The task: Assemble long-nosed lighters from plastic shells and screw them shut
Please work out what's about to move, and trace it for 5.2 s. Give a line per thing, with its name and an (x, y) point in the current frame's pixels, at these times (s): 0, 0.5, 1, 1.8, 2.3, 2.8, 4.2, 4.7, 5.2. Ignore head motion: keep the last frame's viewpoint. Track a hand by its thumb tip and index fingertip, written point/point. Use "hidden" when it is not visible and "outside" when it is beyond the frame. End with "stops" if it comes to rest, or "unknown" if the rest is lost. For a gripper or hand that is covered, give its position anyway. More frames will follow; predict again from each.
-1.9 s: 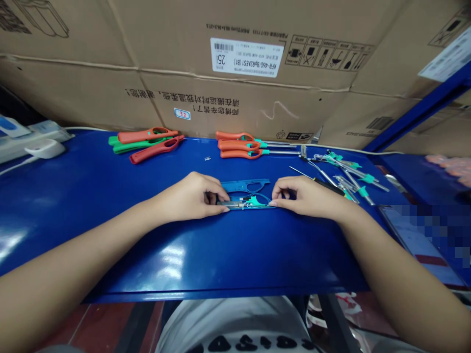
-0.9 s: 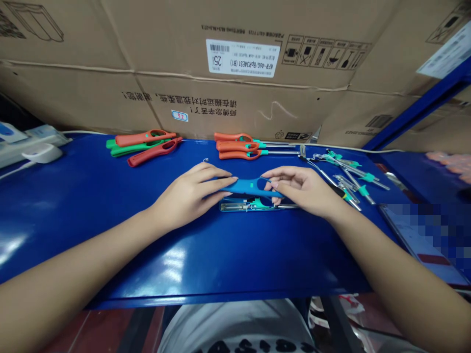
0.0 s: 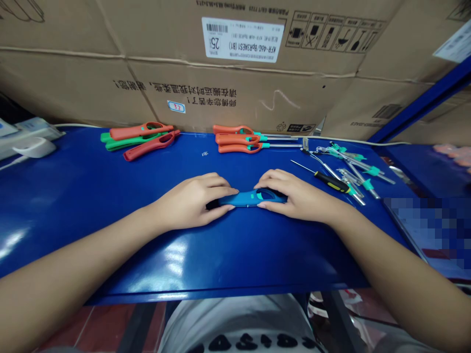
blue plastic shell cover: (247, 198) (247, 198) (247, 199) (247, 200) (246, 198) (244, 197) (243, 191) (244, 188) (243, 193)
left hand: (232, 207)/(240, 196) (233, 206)/(241, 194) (233, 208)/(241, 197) (234, 210)/(239, 198) (234, 208)/(237, 196) (231, 206)/(233, 195) (234, 198)/(233, 190) (232, 195)/(232, 186) (233, 203)/(232, 193)
right hand: (260, 207)/(254, 195) (261, 206)/(255, 195) (261, 208)/(256, 195) (260, 207)/(253, 194) (262, 209)/(253, 188) (273, 200)/(274, 200) (272, 191)/(272, 194) (273, 189)/(273, 191) (271, 196)/(272, 198)

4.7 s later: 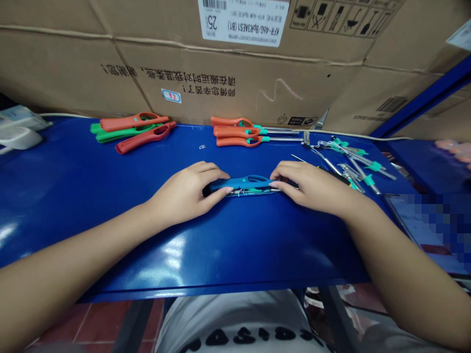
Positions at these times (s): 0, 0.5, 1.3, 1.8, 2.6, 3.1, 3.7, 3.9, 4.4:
blue lighter body with metal nozzle: (247, 192) (243, 194) (241, 194) (246, 188) (246, 191) (244, 205) (246, 192) (247, 195) (246, 177)
left hand: (230, 190)/(230, 181) (231, 198)/(230, 187) (230, 199)/(228, 188) (229, 195)/(227, 187) (242, 191)/(229, 207) (247, 216)/(251, 214) (234, 205)/(241, 194) (233, 201)/(241, 190) (227, 187)/(232, 178)
right hand: (273, 184)/(272, 186) (270, 191)/(272, 193) (268, 193)/(273, 193) (263, 191)/(269, 187) (259, 194)/(254, 187) (258, 207)/(251, 206) (266, 196)/(270, 199) (262, 201)/(264, 198) (286, 176)/(282, 175)

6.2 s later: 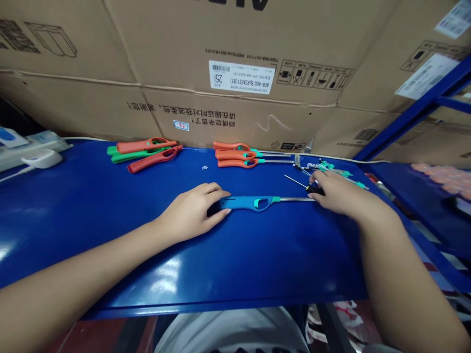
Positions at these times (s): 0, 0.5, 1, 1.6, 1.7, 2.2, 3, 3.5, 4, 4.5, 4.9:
blue lighter body with metal nozzle: (249, 203) (247, 209) (241, 213) (241, 213) (241, 213) (257, 221) stops
black and yellow screwdriver: (312, 188) (256, 183) (225, 182) (219, 188) (225, 187) (282, 171) (274, 183) (276, 184) (270, 193) (276, 188) (273, 190)
tiny silver screw: hidden hidden (202, 170) (193, 181) (195, 184) (243, 198) (237, 215) (236, 216) (237, 223) (236, 219) (237, 219)
left hand: (229, 209)/(231, 197) (230, 217)/(234, 207) (230, 221)/(231, 210) (230, 221)/(233, 208) (230, 221)/(233, 209) (242, 234)/(244, 217) (242, 221)/(242, 222) (242, 222)/(242, 223) (247, 233)/(245, 228) (241, 225)/(243, 219) (241, 223)/(242, 224)
right hand: (309, 194)/(309, 187) (260, 187)/(259, 188) (229, 184)/(229, 185) (227, 190)/(225, 189) (232, 187)/(230, 184) (283, 156)/(282, 167) (275, 168)/(275, 173) (272, 176)/(277, 171) (258, 211)/(293, 165) (262, 204)/(297, 162) (258, 210)/(295, 162)

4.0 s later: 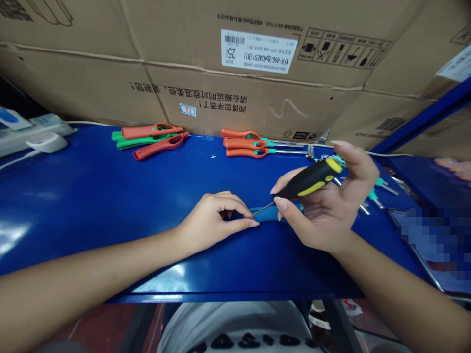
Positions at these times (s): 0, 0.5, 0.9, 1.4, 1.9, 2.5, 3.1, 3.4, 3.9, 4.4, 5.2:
black and yellow screwdriver: (303, 183) (308, 178) (306, 180) (296, 183) (294, 184) (287, 189) (284, 189) (285, 188) (284, 185) (291, 198) (291, 202)
left hand: (258, 226)/(256, 221) (252, 218)/(254, 211) (252, 216)/(253, 217) (250, 227)/(259, 208) stops
right hand: (276, 204)/(328, 151) (280, 197)/(332, 148) (276, 203)/(331, 148) (269, 213)/(319, 146) (267, 215)/(309, 151) (267, 209)/(303, 161) (269, 211)/(298, 161) (268, 205)/(293, 161) (285, 196)/(292, 151) (277, 208)/(286, 172) (290, 206)/(298, 176)

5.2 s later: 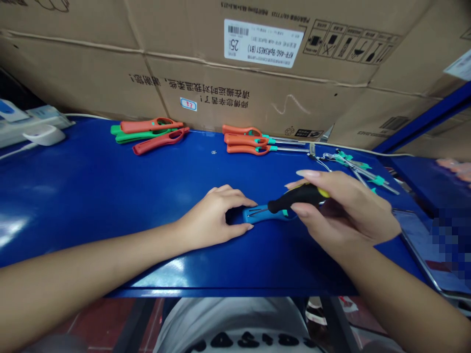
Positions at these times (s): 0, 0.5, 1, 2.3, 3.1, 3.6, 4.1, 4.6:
black and yellow screwdriver: (294, 198) (287, 197) (286, 185) (291, 197) (284, 185) (288, 193) (285, 191) (281, 201)
right hand: (292, 203)/(302, 171) (284, 211)/(296, 167) (286, 195)/(295, 146) (284, 205)/(290, 169) (289, 198)/(285, 153) (286, 202)/(290, 165) (292, 203)/(285, 160) (281, 212)/(273, 177)

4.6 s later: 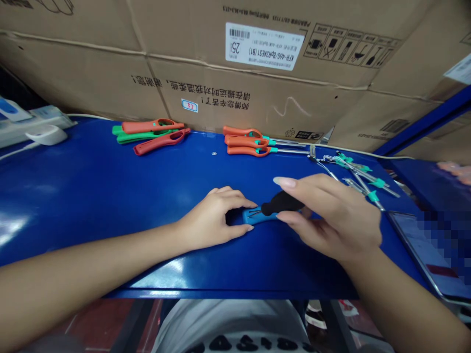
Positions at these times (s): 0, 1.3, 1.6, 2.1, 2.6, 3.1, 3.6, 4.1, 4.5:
black and yellow screwdriver: (281, 203) (283, 192) (281, 197) (285, 201) (282, 192) (285, 192) (277, 201) (290, 192) (284, 200)
right hand: (281, 214)/(273, 179) (289, 198)/(284, 161) (289, 205)/(281, 168) (280, 209)/(275, 176) (286, 201)/(279, 167) (281, 202)/(276, 165) (278, 215)/(270, 177) (276, 199)/(282, 170) (273, 209)/(272, 173)

